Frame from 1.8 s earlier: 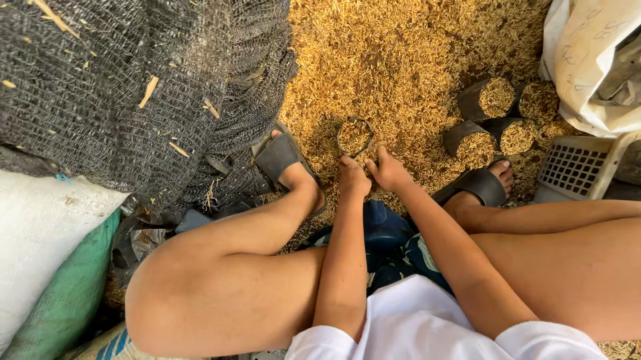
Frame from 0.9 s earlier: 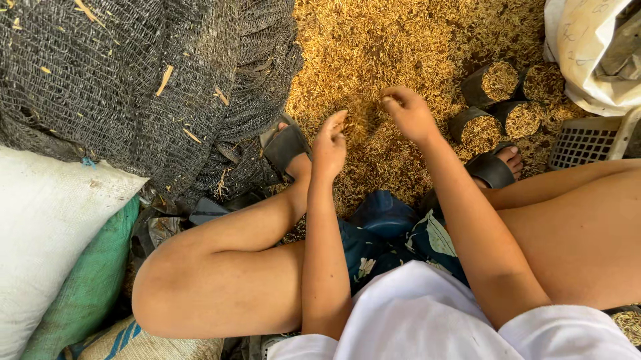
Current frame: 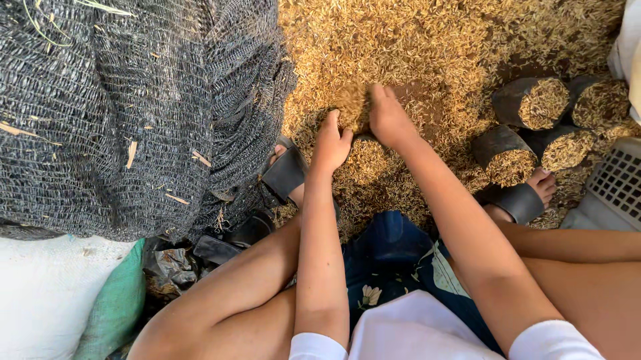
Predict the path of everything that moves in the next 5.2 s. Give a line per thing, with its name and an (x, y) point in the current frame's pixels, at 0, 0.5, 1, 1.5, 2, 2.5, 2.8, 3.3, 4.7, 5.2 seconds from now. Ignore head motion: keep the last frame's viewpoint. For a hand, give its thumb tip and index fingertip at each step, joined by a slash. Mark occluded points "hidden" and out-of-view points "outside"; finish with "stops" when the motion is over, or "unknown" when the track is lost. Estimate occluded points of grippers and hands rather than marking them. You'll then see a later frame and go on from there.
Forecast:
small black planting bag filled with rice husks: (367, 152) (348, 140) (350, 159) (351, 169) (367, 165) (364, 155) (366, 149) (378, 150) (375, 163) (379, 163)
left hand: (348, 126)/(335, 106) (345, 153)/(338, 131) (345, 160)/(339, 153) (347, 157)/(347, 159) (348, 158)/(350, 162) (358, 153)/(358, 162) (358, 153)/(359, 157) (361, 139)/(349, 139) (372, 147)/(374, 137) (372, 145)/(374, 139)
right hand: (379, 108)/(372, 93) (370, 144)/(355, 123) (362, 202)/(361, 158) (366, 202)/(353, 163) (373, 202)/(362, 161) (389, 184)/(362, 164) (385, 178)/(365, 161) (400, 168)/(400, 149) (384, 192)/(374, 160) (383, 179)/(374, 157)

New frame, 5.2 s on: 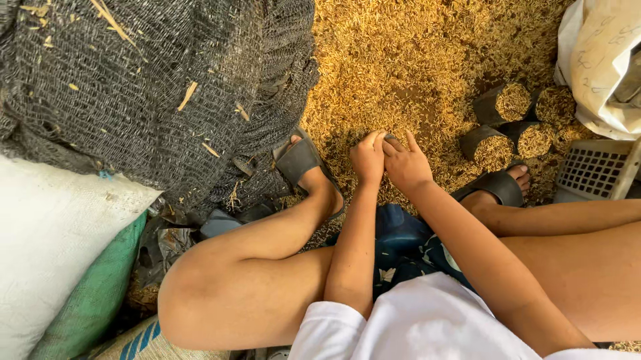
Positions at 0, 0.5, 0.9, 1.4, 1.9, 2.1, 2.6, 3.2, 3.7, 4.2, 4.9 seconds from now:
small black planting bag filled with rice husks: (387, 148) (378, 151) (382, 149) (383, 152) (387, 152) (384, 152) (385, 155) (391, 148) (382, 158) (375, 160) (373, 161)
left hand: (382, 131)/(383, 127) (360, 142)/(357, 151) (380, 142)/(375, 147) (368, 138)/(367, 144) (362, 151)/(366, 148) (357, 144)/(358, 146) (389, 141)/(389, 134) (404, 134)/(399, 120) (382, 138)/(385, 136) (362, 154)/(359, 154) (363, 160)/(354, 158)
right hand: (390, 163)/(382, 146) (397, 178)/(383, 151) (394, 175)/(381, 152) (393, 174)/(383, 150) (402, 162)/(407, 146) (402, 157)/(406, 139) (383, 175)/(387, 148) (377, 190)/(382, 154) (384, 187)/(380, 155) (403, 153)/(402, 122) (390, 158)/(387, 148)

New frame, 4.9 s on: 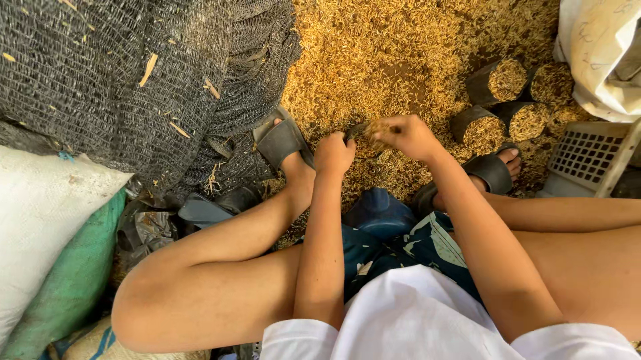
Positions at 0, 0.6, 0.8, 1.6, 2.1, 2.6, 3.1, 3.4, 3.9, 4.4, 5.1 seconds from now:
small black planting bag filled with rice husks: (363, 140) (359, 137) (355, 140) (364, 138) (364, 138) (368, 140) (372, 139) (367, 138) (368, 138) (381, 129) (373, 143)
left hand: (351, 140)/(343, 138) (350, 136)/(345, 142) (353, 137)/(348, 142) (382, 183)/(360, 169) (408, 160)/(394, 151) (364, 144)/(362, 136) (359, 139)/(360, 123) (359, 140)/(344, 130) (358, 146)/(351, 140) (357, 137)/(354, 123) (366, 138)/(358, 127)
right hand: (379, 136)/(376, 126) (378, 164)/(354, 141) (373, 165)/(356, 144) (384, 155)/(397, 147) (396, 142)/(397, 129) (388, 143)/(378, 127) (389, 147)/(378, 123) (389, 150)/(389, 144) (378, 147)/(384, 123) (407, 137)/(415, 115) (390, 178)/(386, 166)

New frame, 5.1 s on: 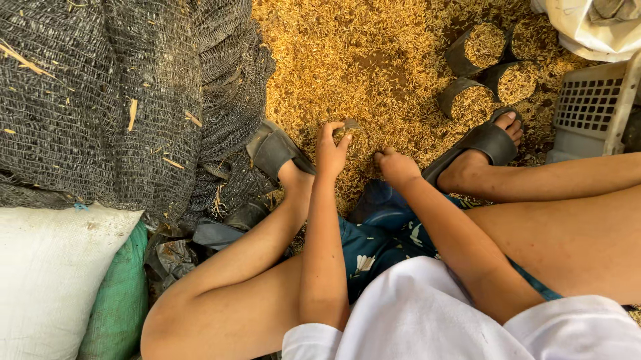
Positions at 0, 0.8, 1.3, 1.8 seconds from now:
small black planting bag filled with rice husks: (359, 138) (353, 136) (351, 139) (345, 144)
left hand: (347, 134)/(338, 125) (346, 125)/(354, 116) (343, 126)/(349, 122) (334, 138)/(326, 128)
right hand: (381, 168)/(376, 158) (355, 171)/(350, 132) (364, 172)/(351, 140) (356, 175)/(346, 135)

